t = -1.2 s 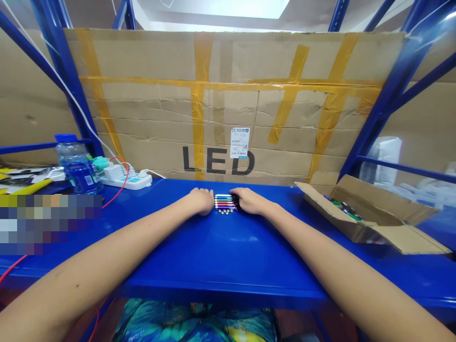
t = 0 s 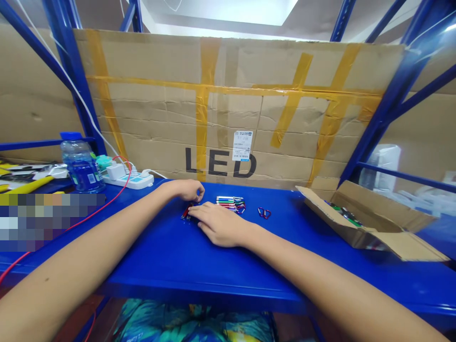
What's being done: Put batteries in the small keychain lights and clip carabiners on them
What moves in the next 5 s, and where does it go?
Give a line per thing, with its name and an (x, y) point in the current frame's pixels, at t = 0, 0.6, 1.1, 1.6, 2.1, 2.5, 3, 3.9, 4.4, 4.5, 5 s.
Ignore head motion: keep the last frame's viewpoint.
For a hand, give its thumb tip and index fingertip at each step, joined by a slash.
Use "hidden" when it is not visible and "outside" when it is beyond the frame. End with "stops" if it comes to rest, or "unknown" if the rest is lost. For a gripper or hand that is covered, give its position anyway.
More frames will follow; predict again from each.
purple keychain light: hidden hidden (235, 229) (246, 205) (243, 207) (240, 205) (239, 209) stops
small metal end cap: hidden hidden (208, 223) (218, 226) stops
left hand: (197, 199)/(198, 202) (202, 201)/(201, 204) (208, 219)/(208, 221) (221, 206)/(225, 212) (224, 213)/(220, 218) (215, 215)/(218, 219) (213, 219)/(215, 220) (237, 206)/(238, 210) (225, 207)/(227, 210) (220, 211)/(222, 215) (219, 217)/(214, 218)
right hand: (199, 223)/(186, 216) (198, 224)/(202, 225) (241, 239)/(234, 227) (254, 214)/(248, 209) (252, 215)/(246, 211) (247, 213)/(239, 203) (245, 218)/(241, 217) (244, 216)/(236, 214) stops

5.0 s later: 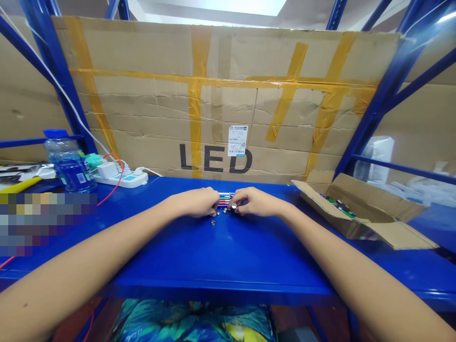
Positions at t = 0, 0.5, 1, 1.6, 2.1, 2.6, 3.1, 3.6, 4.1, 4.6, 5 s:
purple keychain light: (234, 206) (234, 204) (234, 205) (234, 205) (233, 203) (225, 195) (221, 187) (216, 180) (226, 185) stops
small metal end cap: (213, 222) (213, 222) (213, 222) (213, 222) (213, 222) (213, 222) (213, 222) (223, 203) (233, 185) stops
left hand: (214, 213)/(209, 215) (232, 196)/(231, 198) (228, 202)/(232, 204) (214, 212)/(210, 215) (232, 199)/(233, 200) (232, 195)/(229, 195) (225, 179)/(226, 180) (227, 178)/(230, 177) (231, 188)/(234, 186) (231, 189)/(233, 188) (233, 191)/(234, 193)
right hand: (241, 211)/(232, 212) (239, 209)/(231, 209) (238, 210)/(234, 210) (238, 211)/(232, 211) (236, 209)/(231, 209) (227, 202)/(227, 207) (221, 195)/(227, 201) (224, 207)/(226, 210) (233, 188)/(234, 190) stops

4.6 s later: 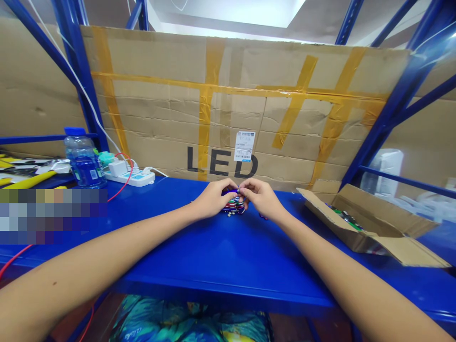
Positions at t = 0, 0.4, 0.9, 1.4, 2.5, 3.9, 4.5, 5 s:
small carabiner clip: (262, 216) hidden hidden hidden hidden hidden (259, 210) (258, 189)
left hand: (237, 193)/(239, 192) (239, 195)/(240, 197) (240, 194)/(233, 204) (236, 190)/(237, 200) (237, 192)/(236, 200) (236, 195)/(236, 199) (234, 192)/(232, 193) (233, 190)/(234, 190)
right hand: (239, 190)/(240, 191) (237, 191)/(240, 192) (240, 191)/(243, 196) (240, 191)/(246, 203) (240, 192)/(248, 203) (240, 192)/(247, 202) (258, 210)/(265, 213) (254, 196)/(258, 198)

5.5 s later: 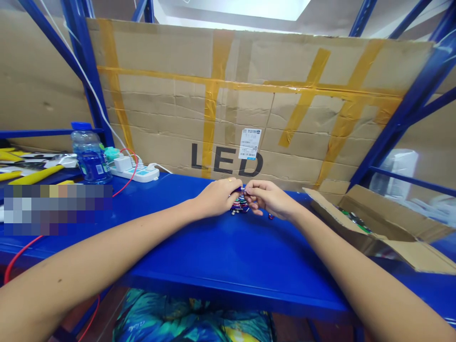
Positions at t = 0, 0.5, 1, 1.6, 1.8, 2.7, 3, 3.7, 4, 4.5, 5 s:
small carabiner clip: (247, 191) (248, 191) (249, 190) (248, 191) (247, 191) (249, 187) (249, 191) (256, 204) (254, 203) hidden hidden
left hand: (238, 192)/(240, 194) (236, 196)/(237, 199) (241, 193)/(242, 193) (238, 191)/(242, 190) (238, 192)/(239, 193) (236, 186)/(243, 185) (236, 182)/(237, 180) (241, 189)/(249, 188) (233, 186)/(244, 181) (224, 157)/(238, 174) (224, 158)/(238, 175)
right hand: (245, 192)/(250, 194) (246, 193)/(251, 192) (246, 191)/(251, 192) (245, 191)/(249, 195) (245, 193)/(248, 196) (253, 185)/(245, 185) (245, 186)/(245, 188) (245, 188)/(244, 198) (241, 188)/(244, 197) (239, 196)/(241, 201) (239, 196)/(242, 202)

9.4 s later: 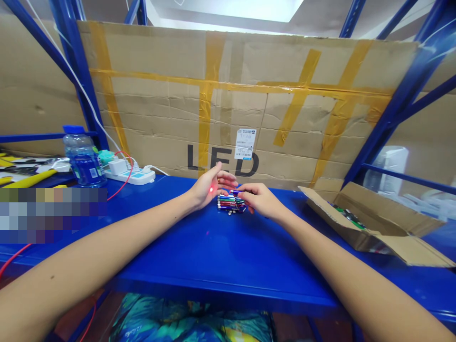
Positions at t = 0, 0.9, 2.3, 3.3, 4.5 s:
left hand: (222, 160)/(234, 179) (223, 160)/(235, 179) (224, 186)/(228, 188) (224, 192)/(229, 192) (212, 210)/(210, 211)
right hand: (239, 195)/(234, 199) (239, 192)/(234, 194) (243, 186)/(236, 187) (246, 194)/(231, 193) (207, 220)/(217, 220)

